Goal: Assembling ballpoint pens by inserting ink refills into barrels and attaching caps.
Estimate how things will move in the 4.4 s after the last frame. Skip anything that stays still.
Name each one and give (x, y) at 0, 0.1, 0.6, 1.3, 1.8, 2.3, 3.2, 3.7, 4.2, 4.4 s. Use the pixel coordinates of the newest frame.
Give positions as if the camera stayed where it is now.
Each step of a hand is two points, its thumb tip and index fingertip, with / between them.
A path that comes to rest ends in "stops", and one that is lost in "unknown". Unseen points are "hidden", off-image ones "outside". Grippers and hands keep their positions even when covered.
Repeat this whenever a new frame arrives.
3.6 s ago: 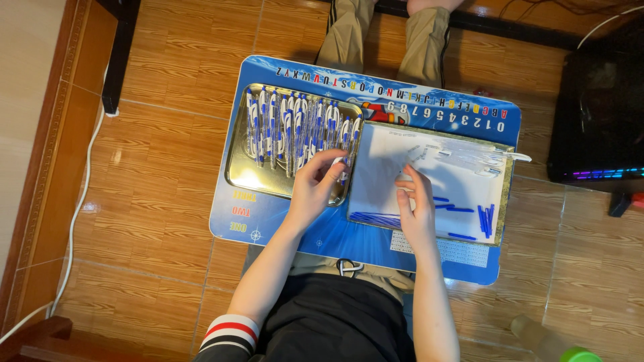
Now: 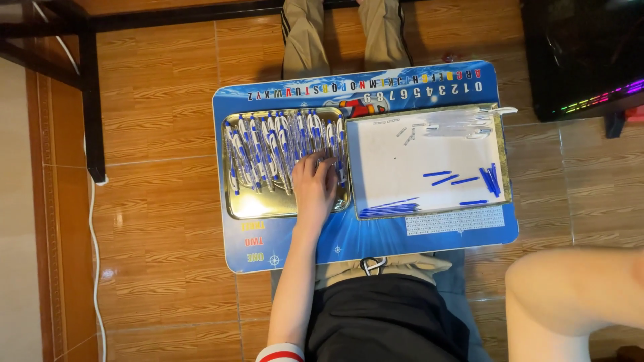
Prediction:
left hand: (332, 172)/(335, 161) (333, 170)/(335, 158) (331, 170)/(335, 163) (339, 174)/(343, 168) (349, 185)/(360, 178) (355, 187)/(364, 183) (358, 188)/(363, 180) (353, 189)/(358, 198) stops
right hand: outside/(618, 188) outside/(577, 178) (425, 166)/(428, 147) (429, 162)/(425, 162) (376, 154)/(372, 145) (357, 153)/(355, 138) (357, 188)/(355, 161) (370, 214)/(371, 206) (377, 181)/(380, 175) (400, 171)/(409, 153)

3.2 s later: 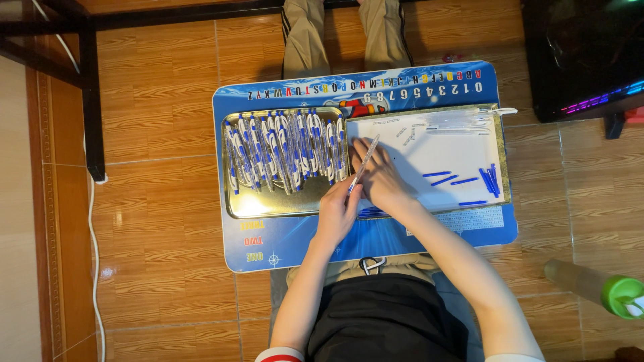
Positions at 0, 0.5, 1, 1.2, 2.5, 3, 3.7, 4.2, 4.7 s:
clear pen barrel with white clip: (362, 166) (359, 166) (360, 166) (360, 166) (349, 167) (353, 186) (362, 188) (360, 187) (352, 180)
small metal spring: hidden hidden hidden hidden (406, 161) (395, 176) (383, 178) (379, 177) hidden
left hand: (359, 185)/(364, 176) (355, 186)/(360, 194) (357, 186)/(362, 194) (356, 186)/(363, 191) (346, 187)/(337, 182) (368, 184)/(369, 173) (376, 186)/(378, 177) (373, 183)/(375, 175) (362, 177)/(364, 170)
right hand: (358, 185)/(354, 158) (374, 209)/(375, 201) (378, 176)/(380, 170) (400, 164)/(407, 144) (405, 162)/(406, 154) (399, 176)/(403, 170) (385, 177)/(392, 175) (383, 177)/(390, 173) (377, 201)/(377, 187)

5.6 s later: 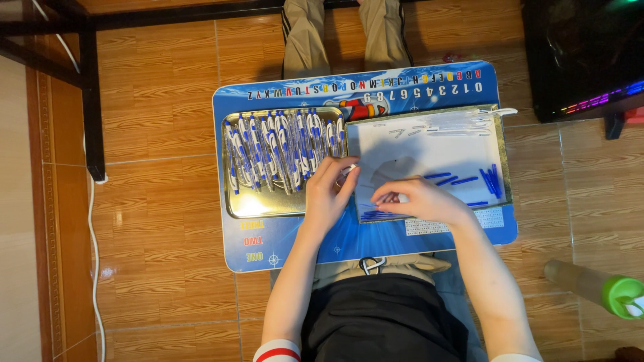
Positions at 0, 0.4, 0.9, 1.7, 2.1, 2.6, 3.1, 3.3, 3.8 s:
clear pen barrel with white clip: (346, 172) (354, 183) (358, 181) (356, 178) (361, 178) (363, 179) (361, 184) (365, 189) (364, 188)
thin blue ink refill: (387, 206) (393, 174) (398, 164) hidden hidden hidden hidden hidden hidden
blue pen cap: hidden hidden hidden hidden hidden hidden (472, 165) (428, 172) (394, 180)
left hand: (356, 169)/(358, 161) (370, 178)/(372, 173) (373, 178)/(374, 173) (372, 175)/(372, 168) (375, 176)/(374, 170) (377, 177)/(377, 171) (374, 184)/(374, 178) (381, 189)/(380, 183) (377, 187)/(381, 181)
right hand: (380, 209)/(374, 202) (393, 177)/(400, 144) (415, 158)/(430, 143) (463, 162)/(472, 150) (475, 178)/(477, 166) (476, 178)/(480, 178) (470, 165)/(475, 164) (432, 170)/(437, 162) (403, 178)/(407, 172)

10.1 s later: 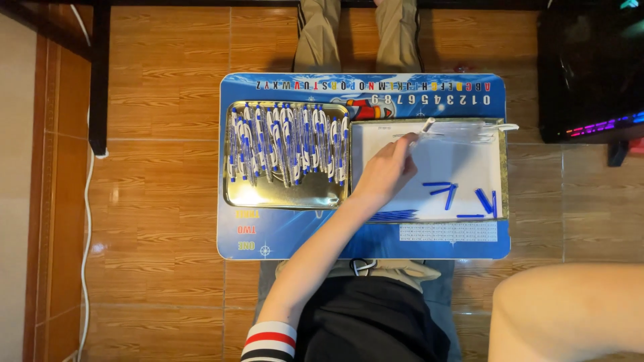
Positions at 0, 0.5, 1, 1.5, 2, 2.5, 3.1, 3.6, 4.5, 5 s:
clear pen barrel with white clip: (422, 132) (378, 173) (360, 179) (364, 194) (375, 201) (365, 202) (387, 220) (384, 226) (370, 210) (371, 211)
left hand: (407, 164)/(413, 142) (389, 185)/(383, 184) (369, 200)/(360, 171) (365, 204)/(366, 190) (377, 210)/(378, 201) (367, 215)/(367, 191) (392, 224)/(394, 210) (392, 227)/(395, 214) (377, 213)/(377, 200) (377, 215)/(382, 204)

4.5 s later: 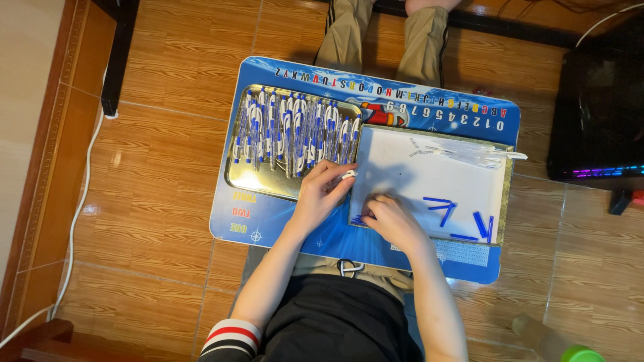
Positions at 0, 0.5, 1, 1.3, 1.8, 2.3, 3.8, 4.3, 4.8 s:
clear pen barrel with white clip: (345, 176) (347, 176) (348, 196) (352, 201) (348, 194) stops
thin blue ink refill: hidden (380, 211) (388, 193) (392, 194) (390, 192) (390, 193) hidden hidden hidden
left hand: (351, 180)/(354, 167) (351, 182)/(358, 171) (363, 199)/(365, 193) (367, 204)/(369, 200) (363, 197)/(363, 194) (362, 196)/(361, 193) (361, 191)/(364, 183) (359, 192)/(364, 184) (360, 195)/(364, 188)
right hand: (364, 217)/(369, 218) (372, 214)/(371, 209) (385, 197)/(379, 186) (406, 188)/(412, 185) (412, 190)/(424, 189) (416, 190)/(428, 193) (447, 207)/(466, 195) (466, 218)/(467, 215) (456, 219)/(455, 213)

